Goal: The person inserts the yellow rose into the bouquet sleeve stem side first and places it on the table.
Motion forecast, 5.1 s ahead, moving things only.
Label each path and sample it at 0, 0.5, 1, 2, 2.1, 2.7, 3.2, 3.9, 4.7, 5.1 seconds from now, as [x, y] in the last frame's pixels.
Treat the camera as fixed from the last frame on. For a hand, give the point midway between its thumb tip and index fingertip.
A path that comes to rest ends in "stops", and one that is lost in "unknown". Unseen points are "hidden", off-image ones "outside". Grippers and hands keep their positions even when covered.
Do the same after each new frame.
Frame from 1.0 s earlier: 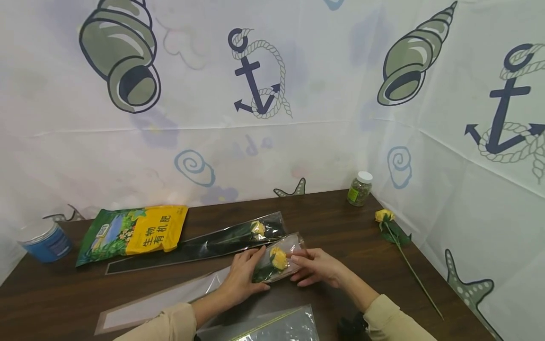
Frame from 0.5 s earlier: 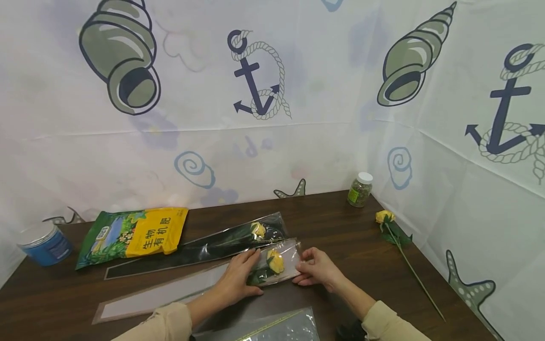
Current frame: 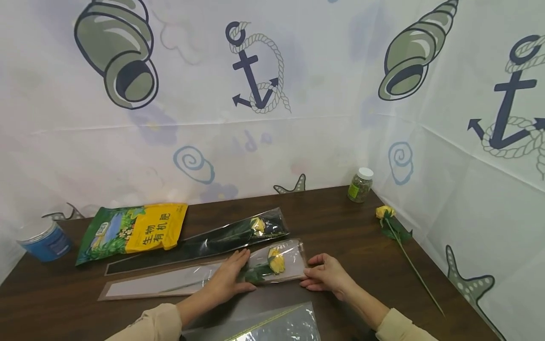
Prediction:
grey translucent bouquet sleeve: [230, 331] [230, 331] [230, 331] [207, 318] [207, 318] [209, 311] [207, 313] [205, 316] [213, 318] [211, 320]
left hand: [246, 269] [244, 271] [247, 272] [270, 313] [270, 312] [273, 304] [279, 299] [289, 304] [288, 302] [287, 296]
right hand: [300, 266] [296, 270] [308, 277] [300, 297] [301, 301] [302, 310] [301, 307] [298, 312] [299, 308] [293, 306]

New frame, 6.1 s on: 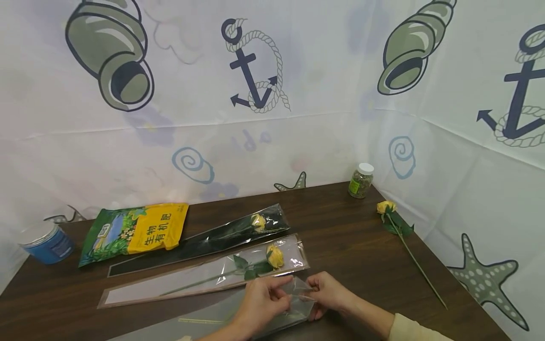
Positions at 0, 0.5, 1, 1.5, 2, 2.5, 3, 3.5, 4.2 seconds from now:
grey translucent bouquet sleeve: [211, 322] [211, 319] [219, 312] [216, 311] [213, 314] [204, 320] [203, 316] [210, 315] [215, 316]
yellow rose with long stem: [405, 243] [405, 243] [405, 243] [401, 248] [359, 246] [351, 237] [341, 253] [333, 258] [322, 264]
left hand: [287, 287] [283, 285] [285, 286] [285, 288] [284, 287] [286, 284] [286, 282] [287, 272] [292, 271]
right hand: [293, 298] [301, 279] [401, 240] [391, 247] [352, 244] [343, 235] [332, 248] [320, 257] [324, 247]

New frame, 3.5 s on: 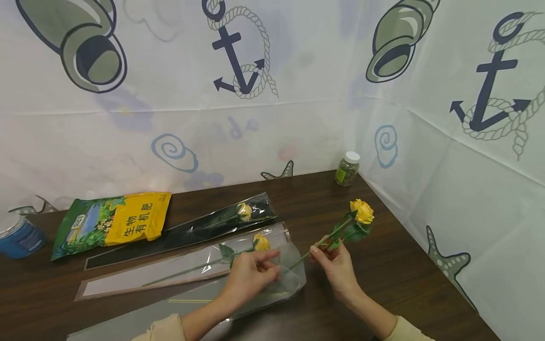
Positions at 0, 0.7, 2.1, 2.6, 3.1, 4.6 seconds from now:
grey translucent bouquet sleeve: [194, 307] [199, 307] [218, 303] [217, 303] stops
yellow rose with long stem: [318, 246] [308, 252] [290, 272] [290, 269] [279, 280] [268, 287]
left hand: [274, 261] [278, 260] [284, 256] [284, 259] [285, 256] [283, 254]
right hand: [307, 245] [310, 235] [302, 242] [315, 228] [302, 242] [300, 255]

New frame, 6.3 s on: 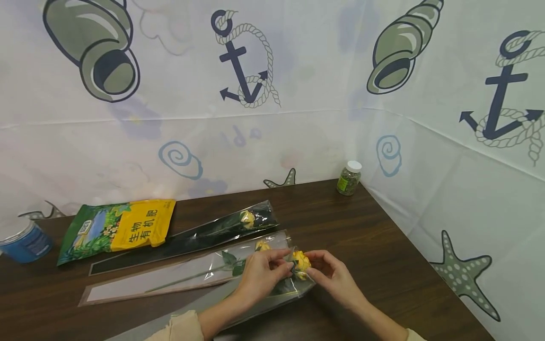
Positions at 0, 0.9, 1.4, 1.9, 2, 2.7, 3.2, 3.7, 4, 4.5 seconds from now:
grey translucent bouquet sleeve: [213, 303] [213, 306] [204, 311] [200, 315] [198, 318] [187, 323] [184, 321] [185, 320] [186, 320] hidden
yellow rose with long stem: [264, 285] [269, 279] [261, 286] [255, 299] [253, 302] [240, 312] [236, 311] [236, 311] [236, 311] hidden
left hand: [286, 257] [263, 282] [261, 283] [257, 294] [256, 297] [248, 309] [242, 308] stops
right hand: [299, 262] [302, 262] [298, 271] [292, 286] [291, 290] [282, 303] [287, 304] [291, 291] [284, 289] unknown

